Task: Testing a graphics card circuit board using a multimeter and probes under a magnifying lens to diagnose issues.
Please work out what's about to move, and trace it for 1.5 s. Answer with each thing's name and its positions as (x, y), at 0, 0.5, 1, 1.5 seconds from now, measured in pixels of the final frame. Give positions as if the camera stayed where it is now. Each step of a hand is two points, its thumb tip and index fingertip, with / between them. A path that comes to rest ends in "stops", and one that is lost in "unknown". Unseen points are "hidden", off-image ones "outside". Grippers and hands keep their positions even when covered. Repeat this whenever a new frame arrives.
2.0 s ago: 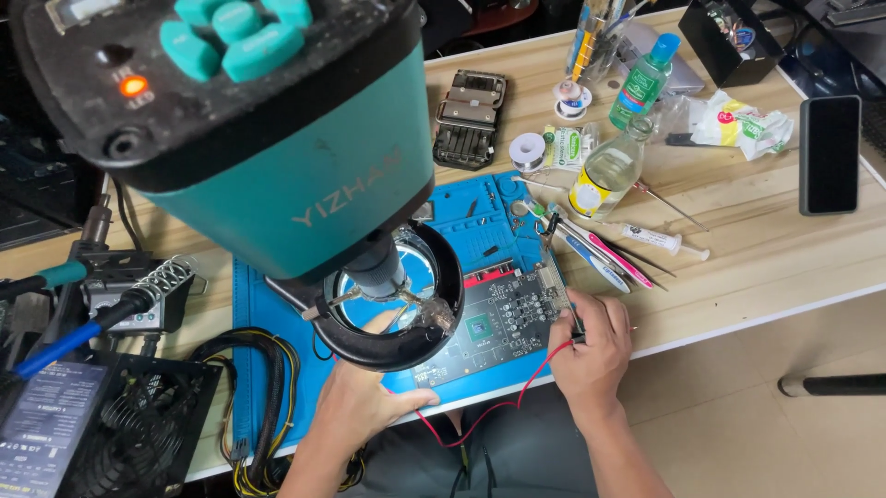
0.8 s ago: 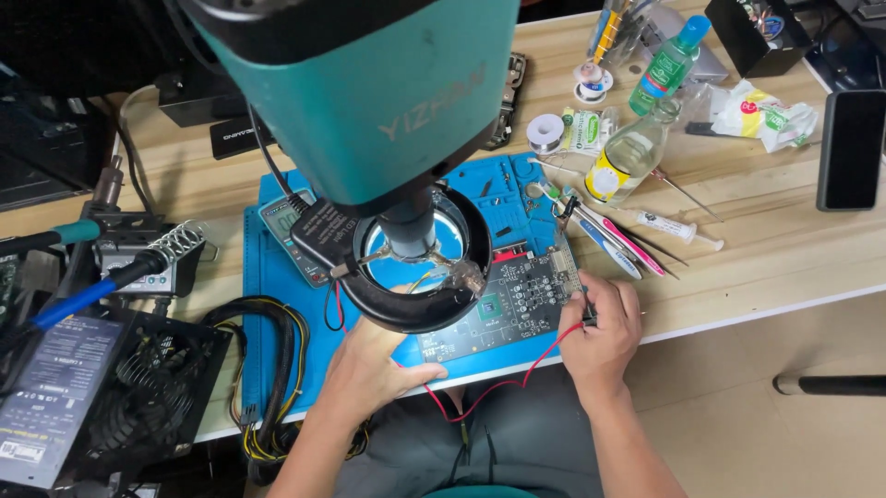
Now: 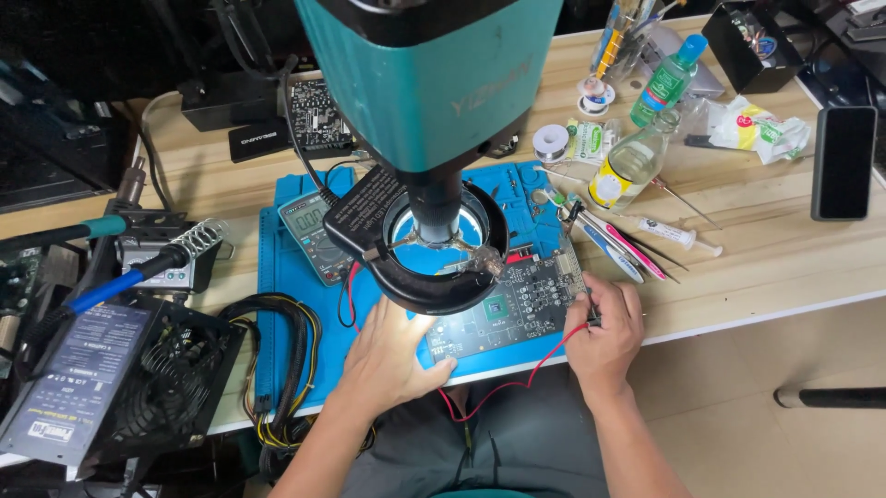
bare graphics card circuit board: (500, 306) (497, 312) (485, 319) (487, 318)
left hand: (449, 365)/(442, 309) (447, 367)/(452, 304) (440, 380)/(439, 311) (443, 383)/(437, 317)

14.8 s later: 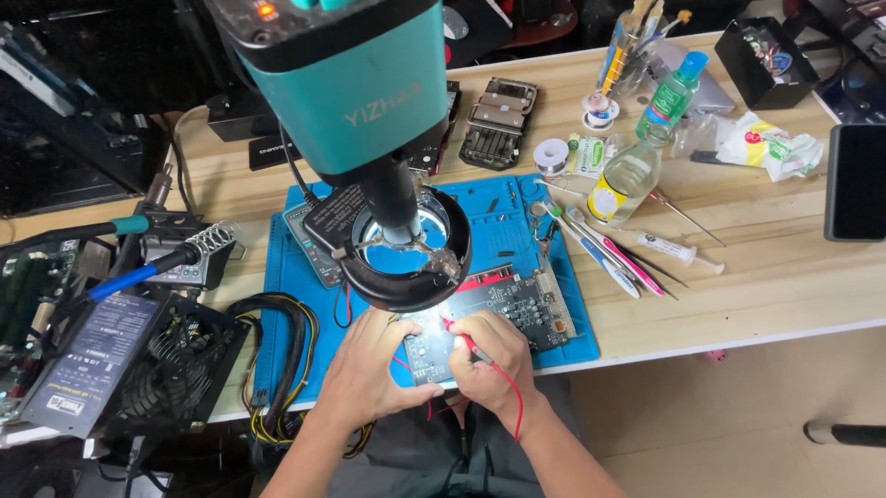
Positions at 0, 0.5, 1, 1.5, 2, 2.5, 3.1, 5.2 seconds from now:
red multimeter probe: (469, 343) (468, 345) (468, 347) (468, 345) (472, 330) (462, 316) (484, 317) (470, 324)
left hand: (437, 387)/(412, 337) (437, 395)/(413, 334) (437, 396)/(412, 337) (437, 395)/(413, 336) (438, 392)/(410, 336) outside outside (54, 468)/(44, 429)
right hand: (468, 338)/(456, 336) (468, 343)/(458, 339) (469, 345)/(457, 343) (468, 342)/(457, 340) (463, 328)/(453, 328) (451, 323)/(445, 322) (468, 317)/(459, 319) (472, 311)/(472, 329)

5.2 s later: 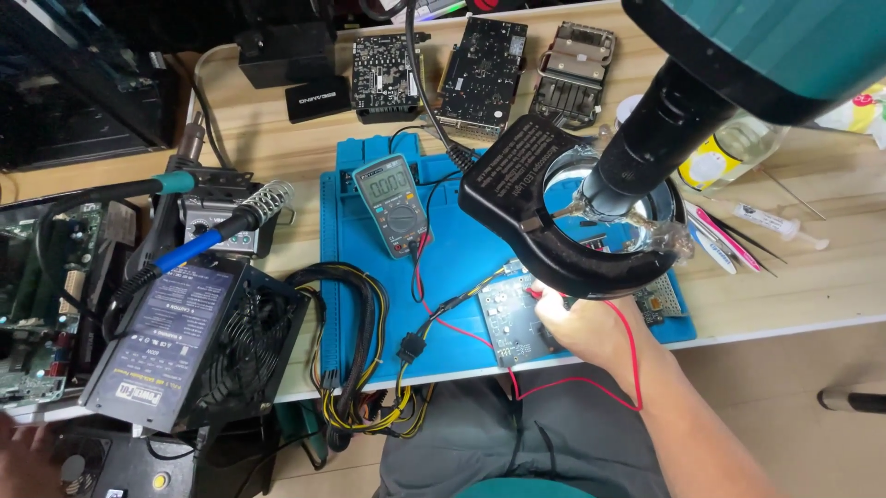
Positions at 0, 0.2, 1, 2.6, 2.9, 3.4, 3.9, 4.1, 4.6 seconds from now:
bare graphics card circuit board: (574, 308) (574, 308) (574, 308) (574, 308) (574, 308) (562, 301) (555, 304) stops
red multimeter probe: (559, 299) (558, 300) (562, 291) (554, 319) (659, 307) (670, 278) (663, 284) stops
left hand: (85, 443)/(69, 404) (54, 441)/(61, 409) (59, 441)/(18, 411) (307, 473)/(285, 450) (479, 399)/(470, 368) (514, 378)/(482, 311) (502, 366)/(474, 312) (501, 366)/(475, 314) (505, 366)/(478, 319)
right hand: (561, 285)/(562, 304) (561, 291)/(551, 297) (563, 289)/(565, 300) (548, 312)/(533, 310) (648, 321)/(637, 290) (654, 279)/(656, 256) (649, 277)/(644, 260) stops

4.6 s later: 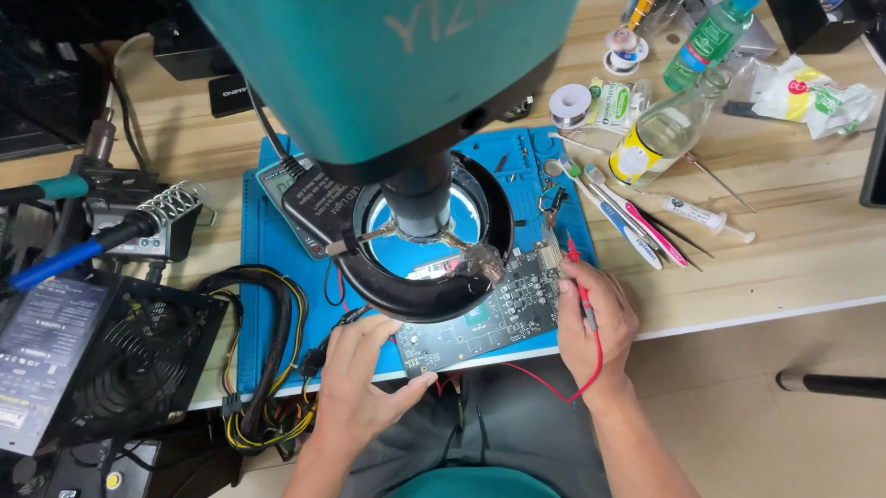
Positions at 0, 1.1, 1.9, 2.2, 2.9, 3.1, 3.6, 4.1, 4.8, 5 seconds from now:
bare graphics card circuit board: (478, 314) (480, 307) (476, 303) (477, 304) (470, 307) (460, 307) stops
red multimeter probe: (583, 290) (581, 288) (578, 286) (577, 286) (572, 287) (560, 288) stops
left hand: (430, 373)/(400, 326) (431, 373)/(397, 323) (425, 365)/(394, 315) (425, 365)/(395, 315) (414, 370)/(382, 322) (403, 369)/(372, 321) (399, 369)/(368, 321) (402, 375)/(371, 323) (405, 380)/(382, 334) (406, 381)/(382, 335)
right hand: (568, 280)/(563, 266) (567, 278)/(565, 263) (563, 282)/(561, 264) (561, 282)/(561, 263) (558, 284)/(555, 265) (544, 283)/(543, 263) (539, 284)/(538, 264) (542, 284)/(540, 263) stops

